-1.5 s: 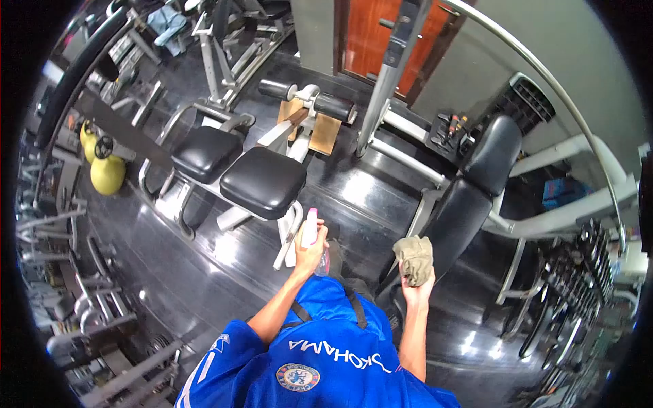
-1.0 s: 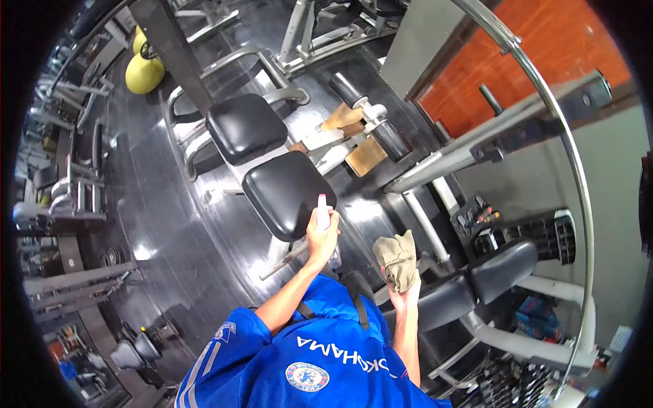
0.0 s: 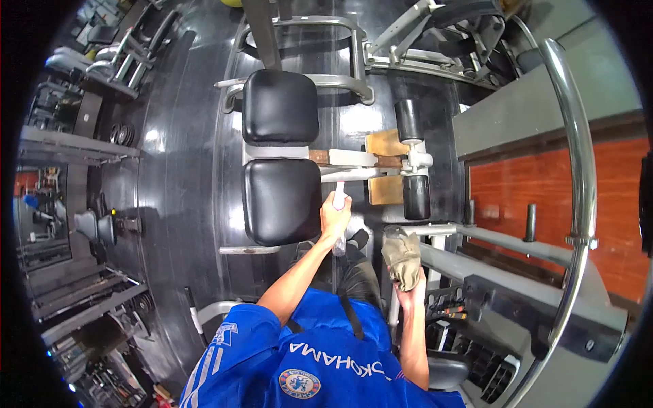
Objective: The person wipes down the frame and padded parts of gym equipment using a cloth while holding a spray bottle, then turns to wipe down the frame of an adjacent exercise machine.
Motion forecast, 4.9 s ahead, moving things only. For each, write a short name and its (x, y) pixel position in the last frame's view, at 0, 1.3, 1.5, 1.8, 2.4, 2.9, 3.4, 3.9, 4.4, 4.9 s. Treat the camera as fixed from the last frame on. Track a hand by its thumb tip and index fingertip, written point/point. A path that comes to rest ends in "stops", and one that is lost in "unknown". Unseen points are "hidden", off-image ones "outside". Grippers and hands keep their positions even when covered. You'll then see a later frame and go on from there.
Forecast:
white and pink spray bottle: (339, 200) (340, 175) (344, 172) (346, 174) (345, 177) (343, 177) (343, 178) (345, 176) (342, 175) (335, 175)
khaki cleaning cloth: (402, 258) (358, 136) (328, 148) (371, 153) (369, 147) (337, 143) (329, 146) (361, 148) (331, 149) (324, 146)
left hand: (348, 199)/(345, 201) (350, 173)/(348, 169) (353, 170)/(351, 165) (354, 172)/(351, 168) (353, 175)/(351, 173) (352, 174)/(349, 172) (352, 176)/(349, 173) (353, 173)/(350, 170) (350, 173)/(348, 172) (345, 173)/(342, 172)
right hand: (418, 263)/(406, 256) (360, 151)/(361, 137) (340, 167)/(328, 155) (373, 164)/(371, 150) (374, 165)/(370, 151) (353, 154)/(341, 144) (329, 142)/(319, 144) (370, 150)/(362, 150) (348, 149)/(340, 150) (332, 144)/(324, 143)

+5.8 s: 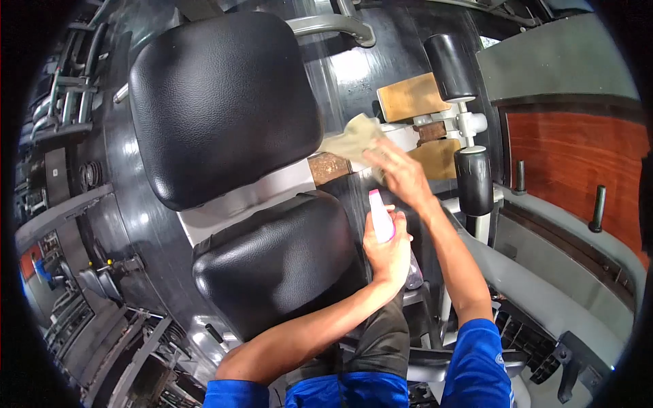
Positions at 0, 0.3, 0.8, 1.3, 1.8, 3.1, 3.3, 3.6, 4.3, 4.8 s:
white and pink spray bottle: (383, 219) (382, 218) (388, 218) (388, 220) (405, 228) (402, 230) (401, 228) stops
khaki cleaning cloth: (356, 141) (414, 121) (426, 136) (405, 144) (345, 192) (347, 185) (367, 177) (416, 157) (404, 152) (346, 141)
left hand: (401, 214)/(393, 208) (401, 215)/(392, 210) (407, 217)/(401, 212) (408, 218)/(401, 213) (417, 227)/(415, 219) (414, 230)/(411, 221) (414, 229)/(411, 220) (415, 229)/(411, 221) (417, 226)/(413, 220) (417, 224)/(412, 219)
right hand: (391, 167)/(367, 153) (415, 151)/(407, 130) (424, 157)/(422, 136) (407, 171)/(406, 151) (349, 180)/(332, 178) (363, 168)/(348, 166) (386, 166)/(374, 162) (413, 150)/(408, 146) (408, 156)/(403, 145) (380, 173)/(360, 156)

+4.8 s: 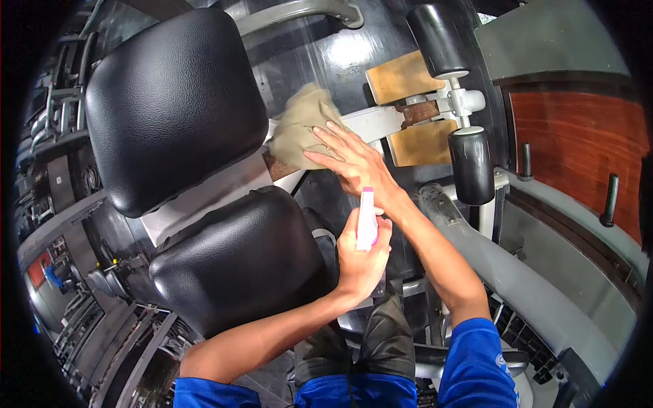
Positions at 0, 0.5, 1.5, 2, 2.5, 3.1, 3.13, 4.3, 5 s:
white and pink spray bottle: (366, 221) (363, 216) (368, 217) (368, 216) (364, 214) (410, 229) (427, 227) (454, 187) (447, 176)
khaki cleaning cloth: (304, 128) (390, 104) (325, 111) (346, 106) (365, 107) (430, 166) (440, 170) (501, 206) (478, 178)
left hand: (388, 220)/(383, 214) (382, 218)/(376, 207) (384, 216)/(378, 208) (384, 215)/(378, 206) (386, 214)/(379, 206) (432, 228)/(430, 213) (443, 229)/(440, 215) (455, 193)/(451, 185) (451, 182)/(448, 175)
right hand: (347, 161)/(320, 144) (391, 142)/(378, 116) (325, 115)/(315, 116) (356, 109)/(353, 109) (366, 105)/(362, 109) (441, 191)/(436, 171) (446, 199)/(443, 179) (500, 213)/(509, 206) (475, 205)/(477, 189)

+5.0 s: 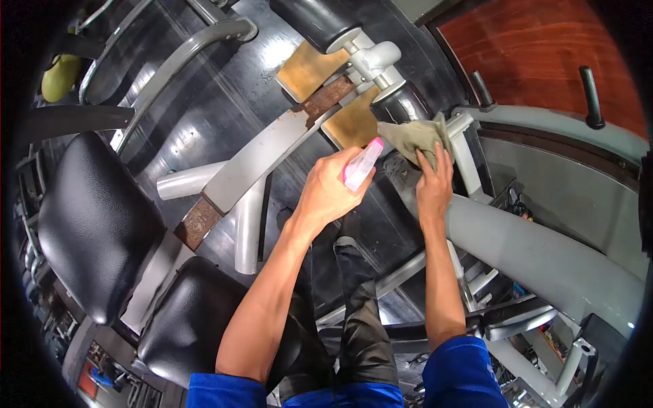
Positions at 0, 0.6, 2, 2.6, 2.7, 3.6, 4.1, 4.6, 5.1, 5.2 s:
white and pink spray bottle: (362, 165) (358, 158) (348, 149) (355, 157) (355, 156) (358, 158) (355, 157) stops
khaki cleaning cloth: (418, 140) (407, 82) (430, 129) (392, 89) (405, 101) (402, 101) (434, 115) (408, 103) (450, 168) (471, 124)
left hand: (369, 170)/(364, 162) (366, 165)/(362, 156) (352, 165)/(348, 149) (353, 169)/(351, 156) (354, 170)/(351, 156) (355, 172)/(353, 154) (353, 171)/(350, 156) (354, 169)/(351, 154) stops
right hand: (427, 171)/(422, 152) (410, 116)/(402, 95) (416, 162)/(415, 137) (402, 123)/(390, 96) (413, 142)/(403, 115) (412, 139)/(402, 109) (457, 132)/(447, 116) (409, 118)/(425, 92) (462, 153)/(466, 147) (464, 128)/(474, 118)

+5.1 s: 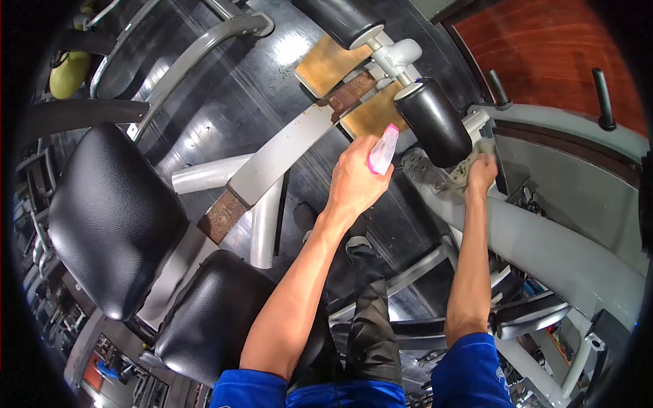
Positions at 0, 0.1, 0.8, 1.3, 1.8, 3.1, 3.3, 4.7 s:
white and pink spray bottle: (383, 150) (382, 150) (380, 147) (380, 148) (380, 147) (373, 139) (371, 138) (367, 139)
khaki cleaning cloth: (469, 165) (492, 123) (454, 134) (437, 98) (479, 139) (449, 142) (475, 124) (472, 161)
left hand: (383, 161)/(379, 148) (383, 160)/(379, 148) (382, 158)/(377, 147) (382, 159)/(377, 148) (383, 158)/(376, 150) (379, 151)/(374, 139) (378, 150)/(373, 138) (372, 145)/(370, 135)
right hand: (482, 150)/(485, 145) (485, 126)/(494, 117) (465, 159)/(462, 134) (435, 124)/(452, 97) (484, 151)/(492, 139) (452, 166)/(458, 152) (469, 140)/(479, 119) (471, 169)/(476, 155)

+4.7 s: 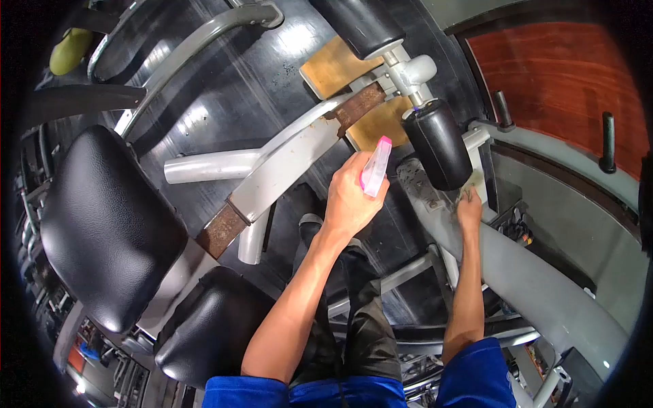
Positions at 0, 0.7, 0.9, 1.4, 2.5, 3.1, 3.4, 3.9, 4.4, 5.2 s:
white and pink spray bottle: (375, 167) (373, 169) (374, 173) (382, 187) (397, 124) (394, 111) (391, 112) (386, 111) (374, 106) (375, 110)
khaki cleaning cloth: (470, 187) (458, 145) (482, 162) (459, 91) (457, 89) (478, 73) (416, 53) (428, 50) (415, 67) (382, 92)
left hand: (380, 175)/(379, 164) (379, 175)/(378, 165) (380, 179)/(380, 168) (391, 191)/(390, 180) (402, 125)/(405, 119) (401, 117)/(405, 108) (406, 115)/(407, 107) (399, 113)/(404, 102) (394, 108)/(394, 98) (396, 114)/(394, 105)
right hand: (468, 194)/(475, 181) (462, 183)/(463, 157) (483, 177)/(496, 158) (461, 113)/(471, 91) (461, 112)/(469, 89) (455, 92)/(461, 70) (416, 82)/(416, 55) (434, 59)/(431, 52) (440, 67)/(434, 57) (382, 129)/(374, 103)

